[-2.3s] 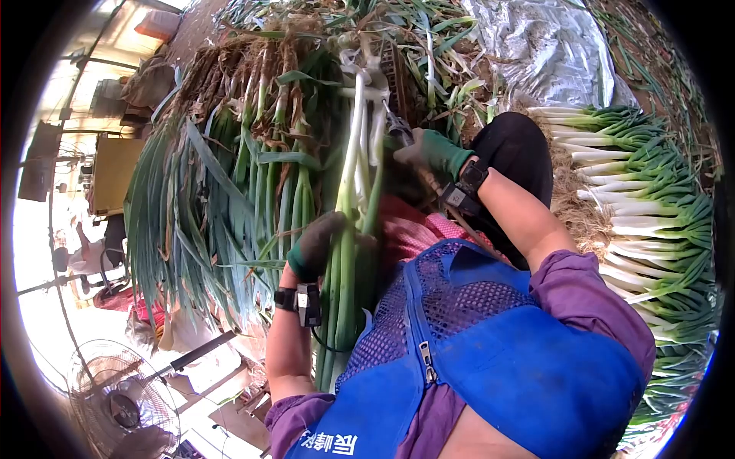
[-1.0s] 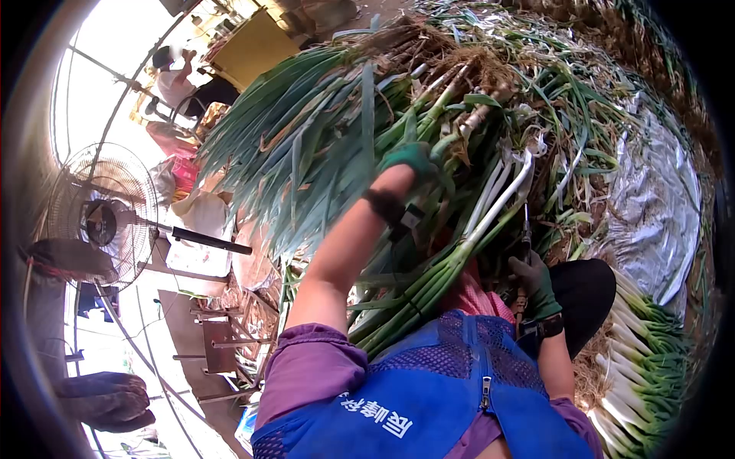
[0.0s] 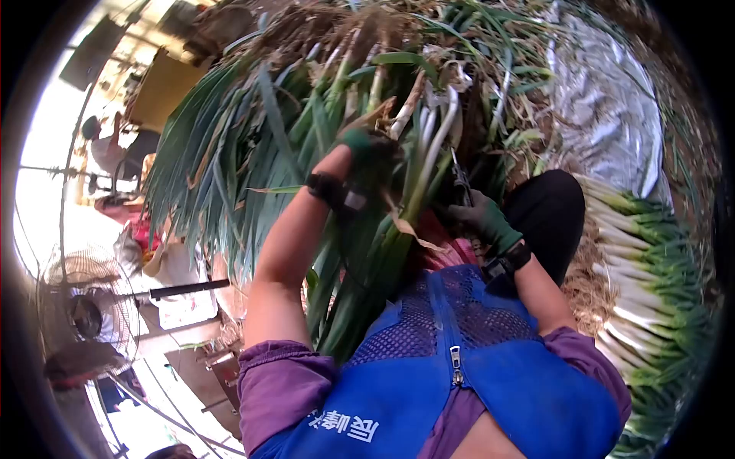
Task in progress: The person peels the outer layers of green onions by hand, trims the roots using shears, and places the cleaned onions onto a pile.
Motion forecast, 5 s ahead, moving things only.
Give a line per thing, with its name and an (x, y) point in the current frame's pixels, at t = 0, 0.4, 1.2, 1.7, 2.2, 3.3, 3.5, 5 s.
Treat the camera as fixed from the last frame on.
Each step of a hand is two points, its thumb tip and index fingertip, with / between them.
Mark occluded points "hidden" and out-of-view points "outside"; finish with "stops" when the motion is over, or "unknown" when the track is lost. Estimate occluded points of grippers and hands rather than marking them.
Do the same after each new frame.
metal shears: (463, 184) (442, 204) (443, 170) (449, 141) (448, 179) (447, 129) (439, 136) (447, 154)
green onion: (385, 149) (396, 160) (401, 169) (404, 167) (406, 155) (403, 175) (400, 172) (412, 184)
green onion: (373, 103) (373, 103) (373, 103) (373, 103) (373, 103) (373, 103) (373, 103) (412, 157)
left hand: (395, 147)/(396, 149) (397, 168)/(389, 167) (405, 180)/(398, 167) (401, 186)/(398, 173) (382, 155)/(393, 148) (401, 186)/(394, 188) (395, 178)/(385, 178) (405, 163)/(394, 176)
right hand: (453, 208)/(457, 201) (451, 247)/(453, 220) (443, 200)/(449, 198) (440, 165)/(449, 173) (457, 222)/(451, 209) (438, 149)/(447, 162) (438, 163)/(448, 170) (441, 187)/(456, 183)

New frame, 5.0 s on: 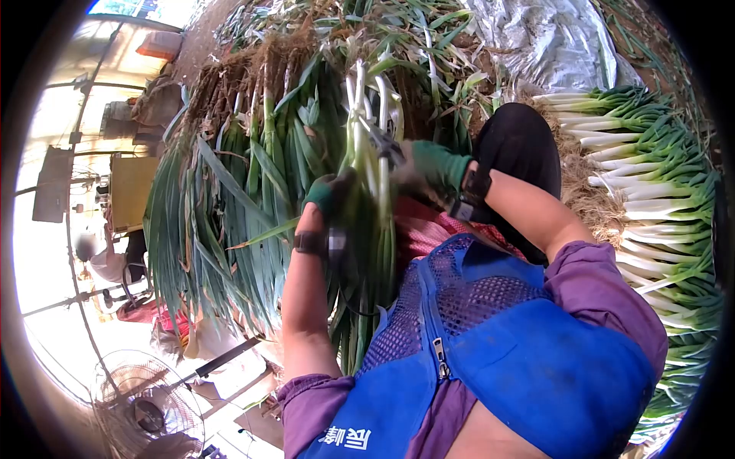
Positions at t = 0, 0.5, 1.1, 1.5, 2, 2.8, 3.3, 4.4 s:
metal shears: (384, 143) (377, 125) (373, 126) (410, 166) (418, 162) (418, 161) hidden (359, 168)
green onion: (356, 161) (357, 167) (349, 175) stops
green onion: (269, 120) (269, 120) (269, 120) (269, 120) (266, 139) (275, 125) (297, 131) (313, 144)
left hand: (351, 170)/(350, 184) (349, 185)/(352, 190) (337, 185)/(351, 188) (299, 164)/(295, 161) (285, 173)/(263, 167) (296, 155)/(284, 151) (316, 150)/(311, 156) (312, 163)/(319, 173)
right hand: (390, 177)/(407, 166) (383, 152)/(399, 146) (372, 148)/(387, 150) (418, 195)/(427, 187) (419, 190)/(425, 177) (419, 189)/(430, 177) (408, 192)/(403, 182) (375, 200)/(378, 186)

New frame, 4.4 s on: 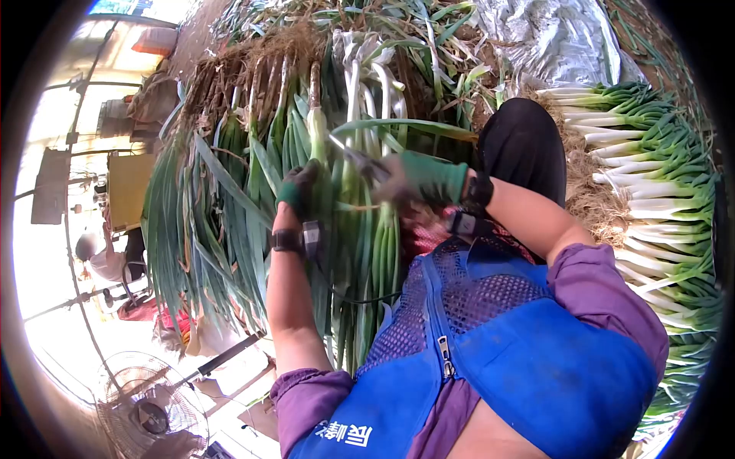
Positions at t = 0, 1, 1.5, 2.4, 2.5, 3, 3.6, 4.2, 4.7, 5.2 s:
metal shears: (363, 165) (367, 195) (366, 154) (363, 109) (358, 113) hidden hidden hidden hidden hidden
bunch of green onions: (387, 218) (387, 218) (387, 218) (387, 218) (387, 218) (387, 218) (387, 218) (387, 218) (382, 200) (378, 245)
green onion: (317, 143) (319, 153) (323, 153) (333, 167) (334, 165) hidden hidden hidden hidden hidden
bunch of peeled green onions: hidden hidden hidden hidden hidden (347, 151) (251, 181) (344, 155) (307, 160) (288, 172)
left hand: (313, 159)/(320, 169) (313, 167)/(311, 175) (335, 165)/(314, 159) (334, 195)/(336, 193) (335, 192)/(333, 192) (358, 156)/(341, 154) (264, 163)/(262, 166) (363, 157)/(361, 157) (313, 155)/(322, 154) (290, 163)/(298, 156)
right hand: (380, 198)/(382, 184) (391, 229)/(400, 213) (375, 183)/(390, 174) (360, 132)/(376, 141) (366, 133)/(381, 139) (410, 118)/(422, 104) (381, 143)/(393, 131) (400, 111)/(401, 109) (392, 93)/(388, 98) (293, 228)/(306, 189)

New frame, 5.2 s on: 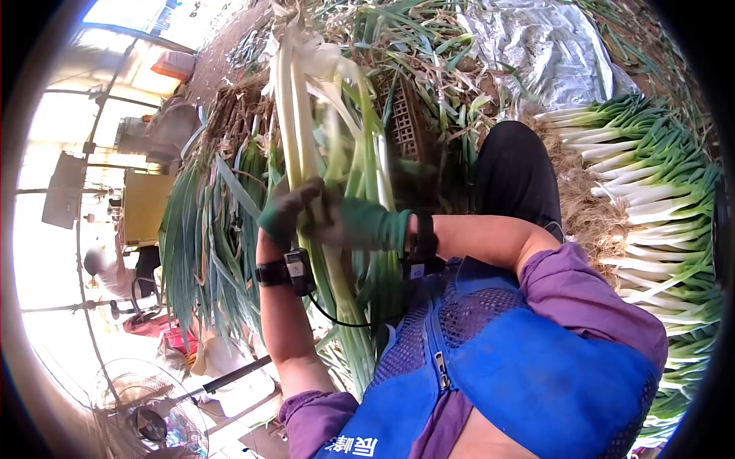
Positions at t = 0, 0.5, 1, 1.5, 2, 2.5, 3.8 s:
bunch of peeled green onions: (308, 189) (287, 221) (287, 223) (326, 228) (358, 215) (359, 217) (136, 391)
left hand: (310, 181)/(317, 176) (300, 225)/(303, 199) (304, 237)/(309, 205) (342, 238)/(342, 229) (375, 216)/(351, 209) (373, 219)/(349, 210) (105, 418)/(86, 368)
right hand: (311, 238)/(323, 207) (381, 78)/(394, 86) (309, 114)/(311, 115) outside (390, 115)/(382, 98) (409, 69)/(403, 62) (281, 273)/(249, 243)

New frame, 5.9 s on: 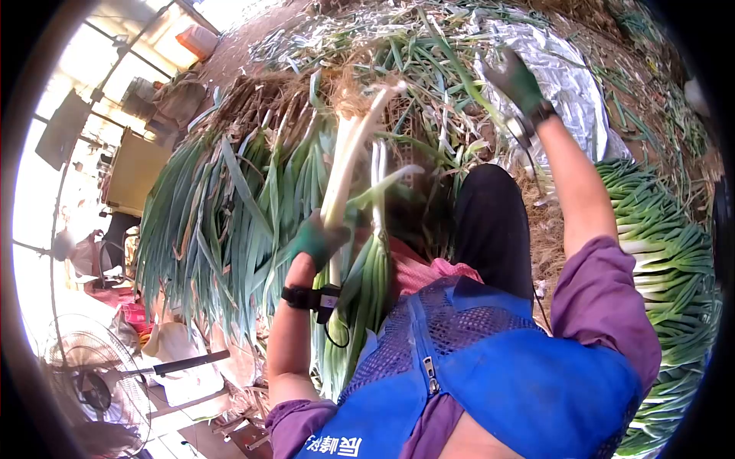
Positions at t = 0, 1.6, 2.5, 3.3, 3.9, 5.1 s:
bunch of green onions: (379, 239) (372, 235) (363, 220) (360, 213) (350, 203) (328, 258)
bunch of peeled green onions: (331, 224) (649, 315) (623, 333) hidden hidden hidden
left hand: (348, 231)/(334, 221) (401, 199)/(393, 177) (393, 215)/(372, 193) (373, 196)/(378, 195) (384, 200)/(379, 193) (348, 265)/(351, 250)
right hand: (488, 83)/(500, 65) (640, 309)/(643, 304) (603, 340)/(607, 332) (561, 202)/(561, 181) (409, 131)/(420, 99) (617, 121)/(619, 122)

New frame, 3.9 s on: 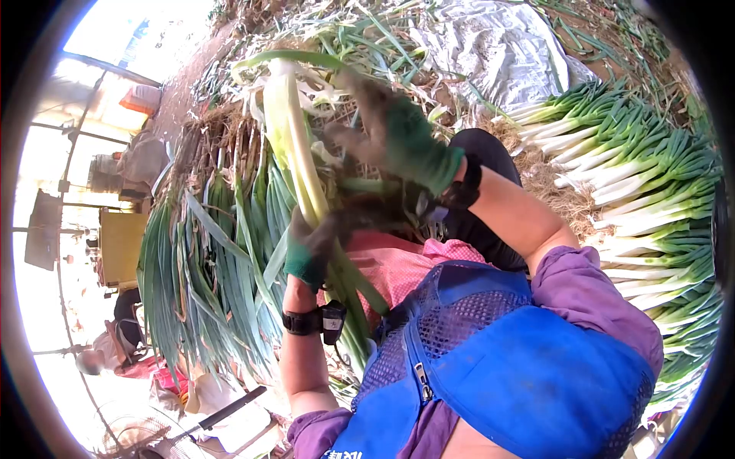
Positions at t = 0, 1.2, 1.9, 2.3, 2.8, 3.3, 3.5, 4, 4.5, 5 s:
bunch of green onions: (318, 218) (314, 275) (266, 257) (237, 256) (240, 243) (243, 241) (258, 250) (286, 265) (291, 257) (291, 253)
left hand: (340, 212)/(335, 205) (328, 286)/(329, 268) (262, 239)/(268, 240) (217, 232)/(228, 216) (226, 211)/(228, 208) (230, 214)/(234, 214) (250, 222)/(256, 226) (284, 249)/(290, 252) (292, 245)/(295, 247) (291, 241)/(298, 246)
right hand: (338, 135)/(338, 98) (570, 46)/(573, 46) (459, 45)/(453, 38) (280, 232)/(241, 204) (283, 282)/(282, 270) (375, 287)/(371, 285) (368, 226)/(353, 217) (349, 165)/(363, 156) (346, 181)/(344, 171) (421, 212)/(425, 203)

